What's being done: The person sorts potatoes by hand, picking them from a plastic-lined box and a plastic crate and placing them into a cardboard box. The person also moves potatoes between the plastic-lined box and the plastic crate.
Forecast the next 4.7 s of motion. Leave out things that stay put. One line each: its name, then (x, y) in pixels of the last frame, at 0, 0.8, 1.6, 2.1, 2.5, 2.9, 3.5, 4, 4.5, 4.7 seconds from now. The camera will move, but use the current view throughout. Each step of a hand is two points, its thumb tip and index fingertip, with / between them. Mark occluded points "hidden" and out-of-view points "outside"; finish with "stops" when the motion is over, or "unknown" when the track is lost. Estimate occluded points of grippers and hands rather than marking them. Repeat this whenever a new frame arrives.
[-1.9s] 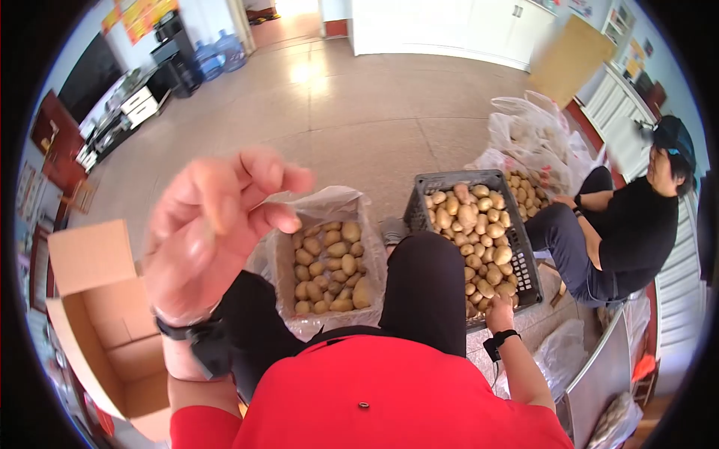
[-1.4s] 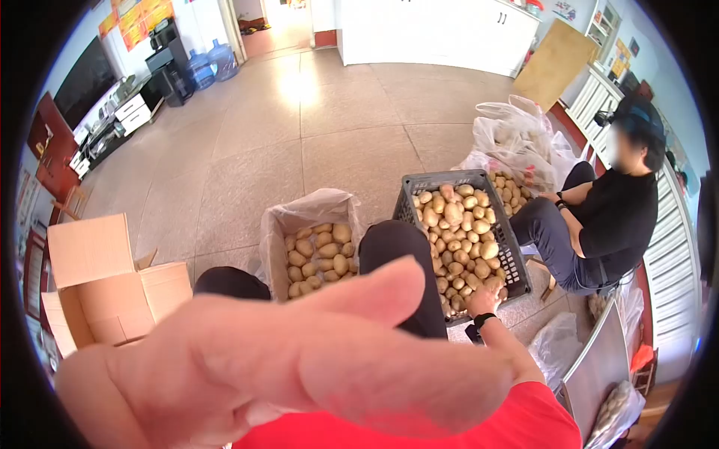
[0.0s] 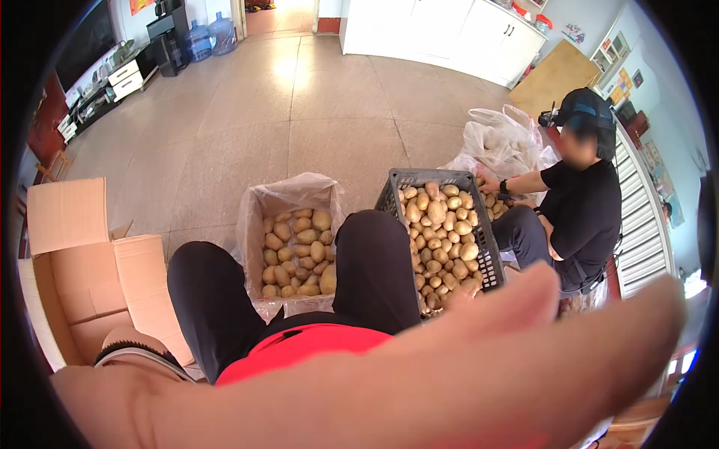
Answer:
left hand: (166, 424)/outside (275, 188)/(287, 191) unknown

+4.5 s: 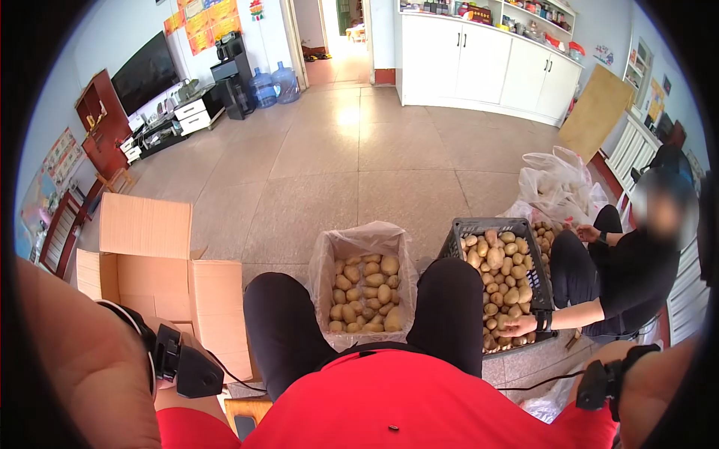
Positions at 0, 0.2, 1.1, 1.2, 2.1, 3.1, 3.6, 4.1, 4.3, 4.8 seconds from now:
oval yellow-brown potato: hidden hidden hidden hidden hidden (530, 317) (525, 319) (529, 294) (492, 230) (376, 270)
left hand: outside outside (355, 389)/(379, 265) (401, 325)/(421, 229) (478, 288)/(513, 263) (372, 315)/(368, 313) (378, 315)/(378, 310) (394, 250)/(392, 248) (410, 233)/(418, 235) (380, 255)/(375, 252)
right hand: (677, 353)/(688, 300) (672, 351)/(681, 301) (683, 295)/(676, 255) (666, 255)/(661, 233) (576, 366)/(592, 337) (517, 331)/(525, 324) (521, 333)/(527, 327) (526, 297)/(537, 292) (488, 237)/(500, 236) (448, 224)/(456, 221)

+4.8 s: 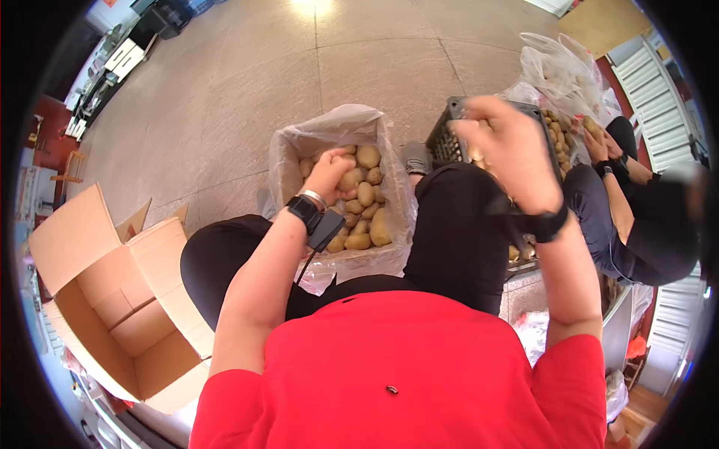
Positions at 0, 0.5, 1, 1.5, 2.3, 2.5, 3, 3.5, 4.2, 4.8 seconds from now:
oval yellow-brown potato: (349, 180) (325, 221) (325, 224) (325, 224) hidden hidden hidden hidden hidden hidden
large long potato: (592, 127) (592, 127) (592, 127) (592, 127) (554, 219) (545, 221) (544, 223) (552, 170) (351, 179) (350, 201)
left hand: (352, 159)/(346, 152) (331, 229)/(318, 213) (328, 234)/(310, 222) (326, 244)/(315, 233) (346, 238)/(345, 222) (350, 251)/(349, 235) (352, 237)/(348, 227) (400, 142)/(405, 137) (358, 163)/(353, 166) (354, 215)/(333, 199)
right hand: (465, 125)/(475, 117) (502, 250)/(505, 248) (501, 250)/(504, 251) (501, 247)/(504, 254) (529, 249)/(543, 234) (527, 247)/(542, 233) (529, 237)/(535, 241) (568, 171)/(542, 165) (518, 145)/(513, 129) (504, 255)/(507, 247)

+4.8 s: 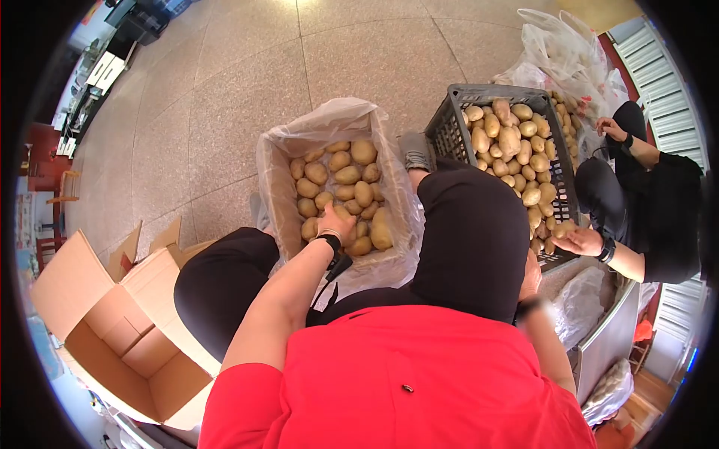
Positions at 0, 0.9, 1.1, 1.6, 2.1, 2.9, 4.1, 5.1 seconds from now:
large long potato: (343, 221) (335, 189) (333, 186) (330, 186) (338, 195) (345, 203) (347, 208) (350, 210)
left hand: (352, 220)/(328, 203) (340, 192)/(320, 180) (337, 191)/(315, 178) (339, 193)/(313, 182) (342, 206)/(321, 192) (351, 212)/(334, 186) (352, 208)/(329, 192) (362, 187)/(346, 172)
right hand: (513, 259)/(517, 249) (512, 255)/(517, 257) (511, 256)/(517, 258) (513, 256)/(517, 258) (512, 255)/(514, 255) (514, 253)/(516, 254) (511, 257)/(513, 260) (556, 203)/(566, 206)

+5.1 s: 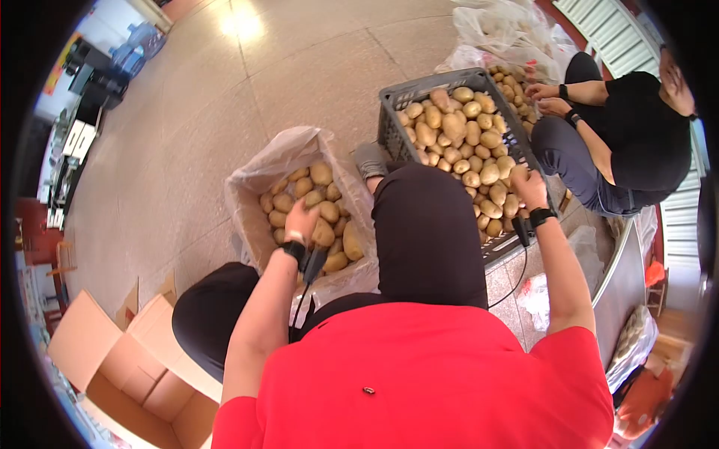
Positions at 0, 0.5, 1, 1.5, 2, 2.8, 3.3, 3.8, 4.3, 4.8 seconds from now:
small oval brown potato: (518, 177) (296, 146) (294, 227) (294, 228) (301, 237) stops
oblong tan potato: hidden hidden hidden (494, 192) (496, 186) (421, 132) (272, 201) (280, 236) stops
medium yellow potato: hidden hidden hidden hidden hidden hidden hidden hidden (497, 192) (483, 170)
left hand: (320, 207)/(304, 197) (281, 134)/(287, 120) (299, 232)/(288, 224) (305, 240)/(297, 231) (297, 249)/(292, 250) (305, 150)/(312, 144) (274, 184)/(273, 178) (287, 246)/(285, 236) (290, 245)/(283, 237) (281, 242)/(277, 239)
right hand: (514, 173)/(527, 173) (286, 180)/(308, 152) (467, 139)/(467, 140) (490, 207)/(494, 209) (482, 195)/(494, 185) (420, 117)/(420, 126) (329, 128)/(328, 122) (485, 185)/(491, 179) (500, 191)/(508, 183) (479, 173)/(487, 157)

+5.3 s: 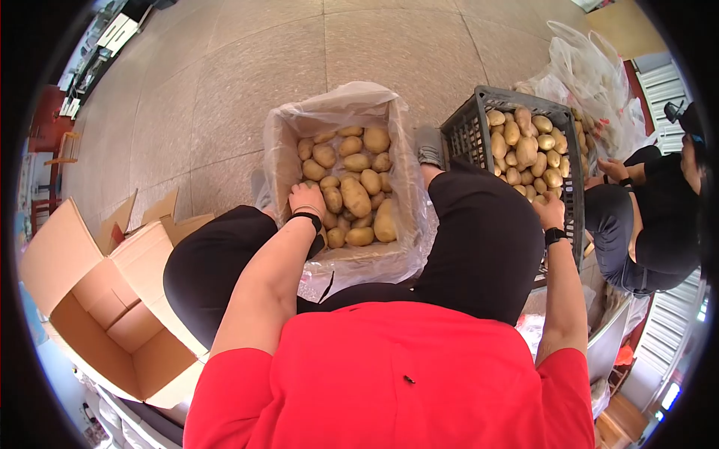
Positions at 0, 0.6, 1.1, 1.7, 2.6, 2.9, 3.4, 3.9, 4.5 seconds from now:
medium yellow potato: (541, 202) (443, 139) (331, 170) (336, 168) (327, 171) (327, 171) hidden hidden hidden
round yellow potato: hidden hidden hidden (553, 226) (550, 186) (448, 134) (338, 168) (325, 169) (316, 178)
small yellow potato: hidden hidden hidden hidden hidden hidden hidden (541, 201) (539, 180)
left hand: (315, 200)/(310, 192) (443, 121)/(450, 108) (342, 179)/(342, 162) (345, 184)/(345, 168) (430, 146)/(428, 131) (474, 145)/(461, 103) (340, 168)/(332, 156) (324, 174)/(321, 162) (373, 150)/(364, 139)
right hand: (534, 204)/(547, 192) (463, 138)/(448, 111) (540, 197)/(548, 184) (541, 232)/(550, 226) (551, 180)/(555, 178) (467, 127)/(462, 124) (526, 199)/(535, 187) (529, 211)/(535, 206) (536, 179)/(540, 176)

